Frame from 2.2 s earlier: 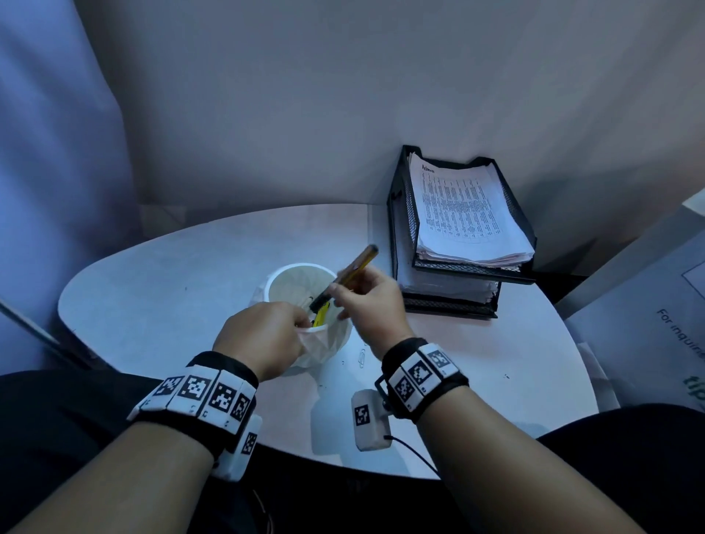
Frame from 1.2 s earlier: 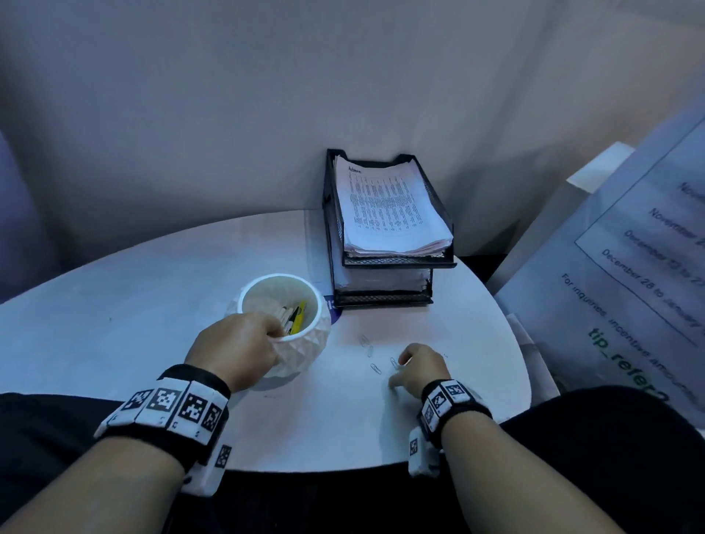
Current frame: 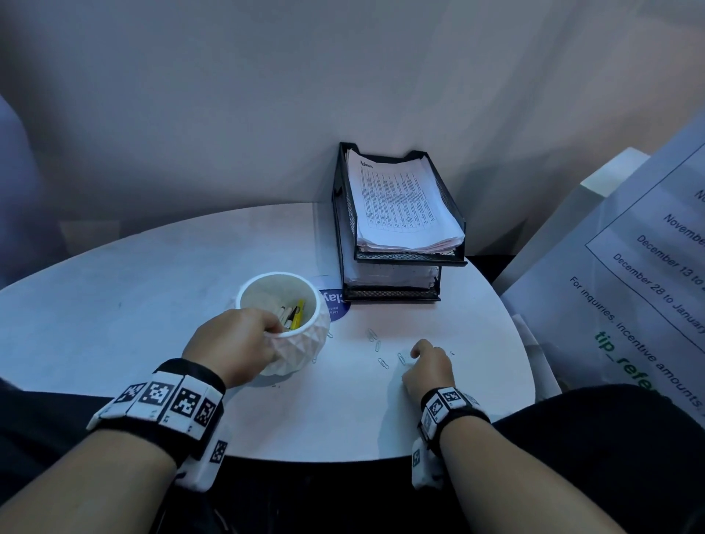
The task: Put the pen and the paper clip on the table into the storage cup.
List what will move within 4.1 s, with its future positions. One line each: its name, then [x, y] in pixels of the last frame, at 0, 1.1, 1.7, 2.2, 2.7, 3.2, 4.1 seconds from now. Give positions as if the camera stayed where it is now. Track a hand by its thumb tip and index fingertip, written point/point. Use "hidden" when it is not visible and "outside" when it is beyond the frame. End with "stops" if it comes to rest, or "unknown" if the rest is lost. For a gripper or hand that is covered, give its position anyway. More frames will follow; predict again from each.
paper clip: [402, 360] [395, 366] [339, 288] hidden hidden hidden hidden
paper clip: [383, 362] [383, 362] [383, 362] [383, 362] [384, 355] [384, 347] hidden
paper clip: [377, 345] [377, 345] [377, 345] [377, 345] [377, 345] [377, 345] [361, 354]
right hand: [424, 370]/[413, 358] [400, 363]/[400, 364] [347, 298]/[343, 294] [367, 305]/[363, 298] [390, 358]/[382, 353] [399, 345]/[392, 338] [367, 356]/[367, 354]

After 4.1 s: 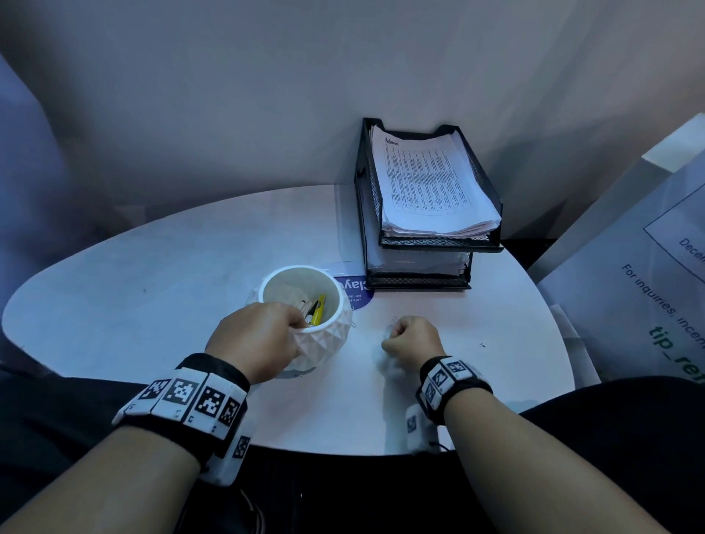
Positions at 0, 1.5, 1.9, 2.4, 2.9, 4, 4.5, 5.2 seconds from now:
white faceted storage cup: [305, 315] [293, 301] [296, 305] [294, 306] [255, 292] [258, 291] [259, 294] [243, 291]
left hand: [291, 340]/[305, 327] [280, 324]/[292, 308] [281, 328]/[295, 313] [279, 328]/[294, 315] [246, 318]/[259, 302] [249, 317]/[260, 301] [252, 317]/[263, 302] [234, 316]/[247, 300]
right hand: [393, 346]/[393, 345] [400, 332]/[392, 330] [399, 338]/[390, 337] [333, 268]/[331, 263] [356, 307]/[352, 301] [363, 332]/[353, 344] [360, 336]/[351, 341] [282, 252]/[273, 249]

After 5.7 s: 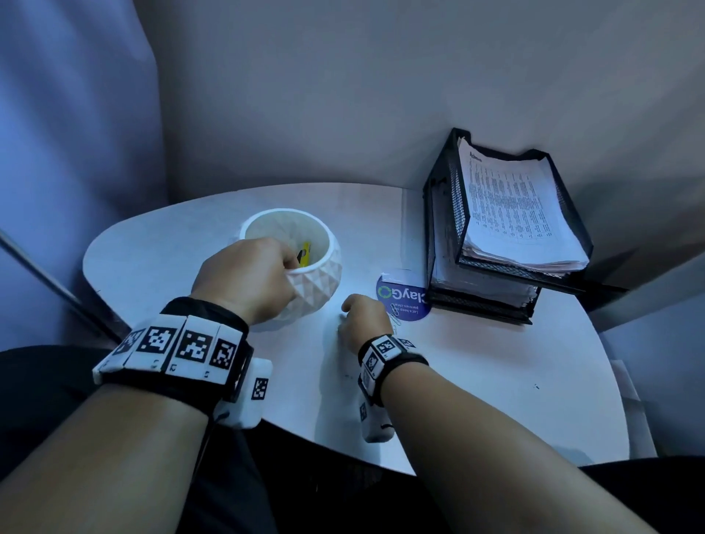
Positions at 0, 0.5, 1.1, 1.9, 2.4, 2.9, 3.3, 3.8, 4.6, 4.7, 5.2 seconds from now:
white faceted storage cup: [291, 261] [301, 266] [319, 279] [336, 290] [334, 287] [333, 290] [333, 290] [331, 290] [334, 294] stops
left hand: [290, 287]/[294, 275] [296, 290]/[305, 275] [318, 299]/[321, 288] [325, 308]/[339, 298] [321, 307]/[335, 298] [326, 311]/[334, 301] [324, 315]/[334, 302] [321, 308]/[335, 298] [322, 312]/[337, 303] stops
right hand: [349, 321]/[343, 313] [357, 320]/[352, 324] [394, 311]/[400, 314] [370, 256]/[352, 256] [403, 321]/[393, 318] [407, 324]/[400, 328] [404, 292]/[402, 287] [390, 295]/[388, 299] [399, 351]/[403, 351] [398, 353]/[400, 357] [400, 353]/[394, 360]

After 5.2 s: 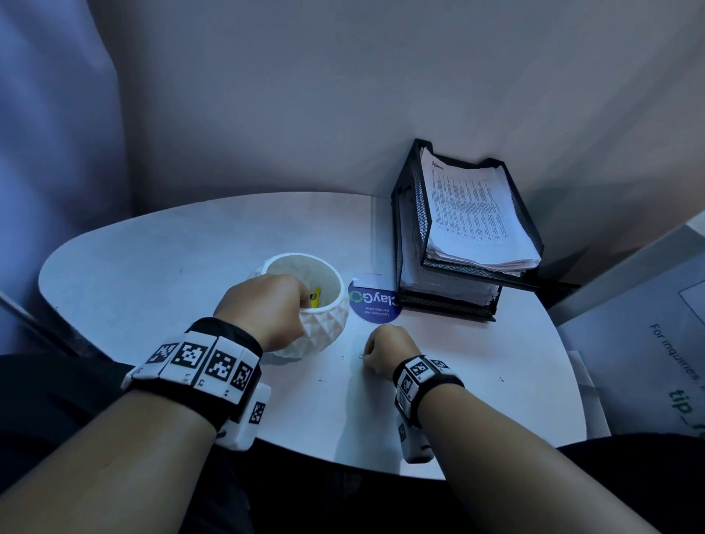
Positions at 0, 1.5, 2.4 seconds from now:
white faceted storage cup: [305, 303] [309, 262] [353, 205]
left hand: [292, 319]/[307, 308] [302, 292]/[313, 269] [292, 308]/[295, 293]
right hand: [371, 355]/[366, 362] [322, 309]/[332, 284] [367, 224]/[358, 212]

